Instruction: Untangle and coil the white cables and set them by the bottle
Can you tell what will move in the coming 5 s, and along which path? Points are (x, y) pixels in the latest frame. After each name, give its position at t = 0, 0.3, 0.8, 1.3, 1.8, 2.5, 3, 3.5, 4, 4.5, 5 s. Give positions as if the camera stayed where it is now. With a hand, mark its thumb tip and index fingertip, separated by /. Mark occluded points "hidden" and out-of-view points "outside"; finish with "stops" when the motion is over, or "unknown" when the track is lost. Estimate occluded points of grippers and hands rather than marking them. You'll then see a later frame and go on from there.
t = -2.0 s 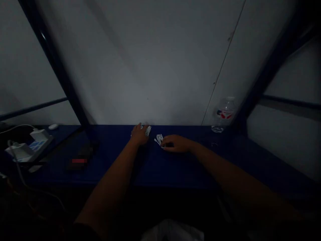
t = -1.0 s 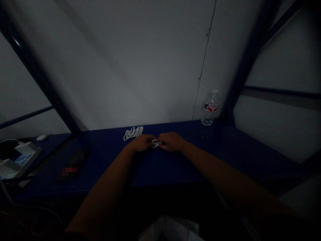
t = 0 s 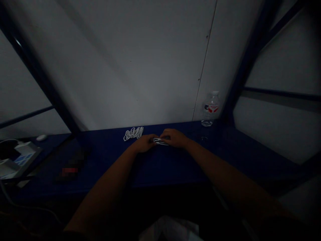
left hand: (157, 144)/(159, 140) (157, 142)/(158, 138) (157, 138)/(156, 133) (157, 140)/(153, 138) (164, 149)/(160, 149) (152, 139)/(151, 138) (156, 132)/(156, 135) (159, 137)/(158, 135) (158, 140)/(159, 140) (158, 134)/(156, 139) (158, 135)/(157, 139)
right hand: (161, 141)/(160, 139) (162, 140)/(161, 139) (160, 138)/(158, 137) (161, 140)/(160, 137) (166, 149)/(160, 143) (165, 135)/(163, 128) (160, 141)/(158, 138) (163, 139)/(165, 138) (170, 131)/(168, 127) (159, 136)/(160, 139) (159, 134)/(161, 136)

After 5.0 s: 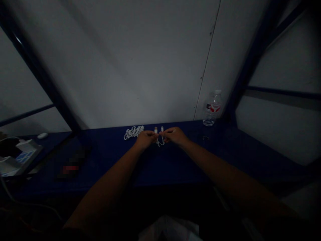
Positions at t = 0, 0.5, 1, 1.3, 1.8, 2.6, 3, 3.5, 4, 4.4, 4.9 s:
white charging cable: (160, 139) (159, 138) (158, 141) (158, 141) (158, 139) (159, 137) (161, 128) (172, 132) (171, 133) (155, 136) (155, 136)
left hand: (159, 134)/(158, 139) (158, 133)/(157, 137) (157, 136)/(160, 134) (157, 134)/(157, 133) (157, 134)/(157, 133) (156, 134)/(160, 134) (123, 118)/(123, 118) unknown
right hand: (159, 133)/(161, 135) (160, 132)/(162, 136) (161, 133)/(161, 139) (161, 133)/(161, 137) (160, 133)/(160, 136) (164, 131)/(160, 129) (204, 106)/(200, 106) (254, 115)/(246, 108) unknown

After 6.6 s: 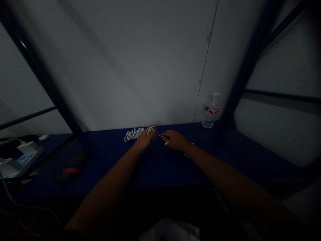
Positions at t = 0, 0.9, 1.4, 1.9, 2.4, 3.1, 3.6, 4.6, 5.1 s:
white charging cable: (156, 132) (157, 144) (160, 130) (153, 128) (158, 142) (157, 142) (155, 140) (157, 142) (159, 141)
left hand: (156, 130)/(157, 126) (158, 137)/(160, 142) (156, 133)/(156, 133) (149, 127)/(147, 124) (164, 141)/(164, 138) (164, 140)/(163, 143) (157, 132)/(162, 140) (156, 130)/(164, 141) (167, 153)/(166, 143)
right hand: (163, 139)/(159, 135) (161, 143)/(158, 140) (173, 128)/(169, 128) (167, 133)/(162, 135) (160, 140)/(161, 146) (163, 132)/(166, 145) (178, 122)/(177, 124) (157, 151)/(159, 140) (164, 137)/(159, 132)

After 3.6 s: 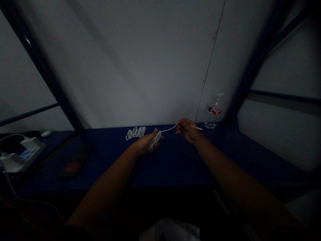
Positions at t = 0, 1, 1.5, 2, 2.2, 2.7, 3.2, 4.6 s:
white charging cable: (157, 139) (159, 141) (161, 140) (165, 142) (167, 140) (164, 144) (164, 142) (163, 145)
left hand: (159, 131)/(163, 139) (158, 129)/(165, 140) (169, 152)/(168, 143) (171, 154)/(172, 144) (172, 154)/(171, 148) (173, 154)/(171, 149) (170, 150)/(167, 130) (172, 154)/(170, 151)
right hand: (181, 122)/(179, 124) (159, 150)/(161, 139) (167, 136)/(161, 131) (164, 139)/(166, 139) (166, 135)/(168, 136) (163, 139)/(163, 142) stops

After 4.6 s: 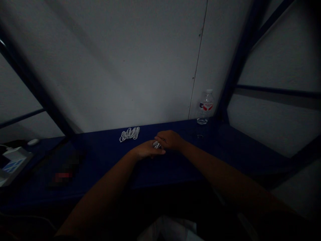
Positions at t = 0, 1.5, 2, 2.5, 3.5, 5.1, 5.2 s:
white charging cable: (157, 145) (159, 137) (157, 134) (153, 134) (152, 134) (155, 135) (157, 136)
black twist tie: hidden (197, 133) (190, 119) (159, 132) (166, 125) hidden hidden
left hand: (166, 153)/(164, 150) (158, 137)/(157, 144) (156, 133)/(157, 141) (160, 136)/(158, 138) (159, 138)/(154, 140) (156, 135)/(158, 139) (156, 134)/(159, 137)
right hand: (156, 140)/(159, 142) (197, 133)/(198, 134) (189, 120)/(189, 121) (160, 135)/(159, 132) (167, 129)/(167, 125) (158, 143)/(153, 139) (158, 142)/(154, 133)

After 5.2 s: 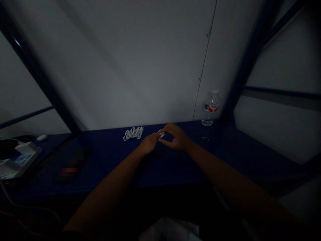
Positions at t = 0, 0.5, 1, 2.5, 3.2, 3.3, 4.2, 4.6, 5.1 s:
white charging cable: (160, 136) (165, 138) (161, 134) (160, 135) (157, 138) (158, 138) (159, 135) (164, 139) (164, 143)
left hand: (160, 134)/(162, 137) (163, 138)/(166, 139) (159, 133)/(162, 139) (159, 132)/(160, 139) (154, 130)/(160, 142) (155, 129)/(161, 143) (162, 138)/(162, 144) (162, 141)/(162, 141) (159, 144)/(160, 141)
right hand: (161, 142)/(158, 133) (164, 146)/(159, 135) (163, 142)/(159, 134) (160, 136)/(160, 137) (160, 137)/(158, 139) (160, 138)/(159, 140) (159, 138)/(159, 141) (164, 139)/(165, 139) (162, 140)/(162, 144)

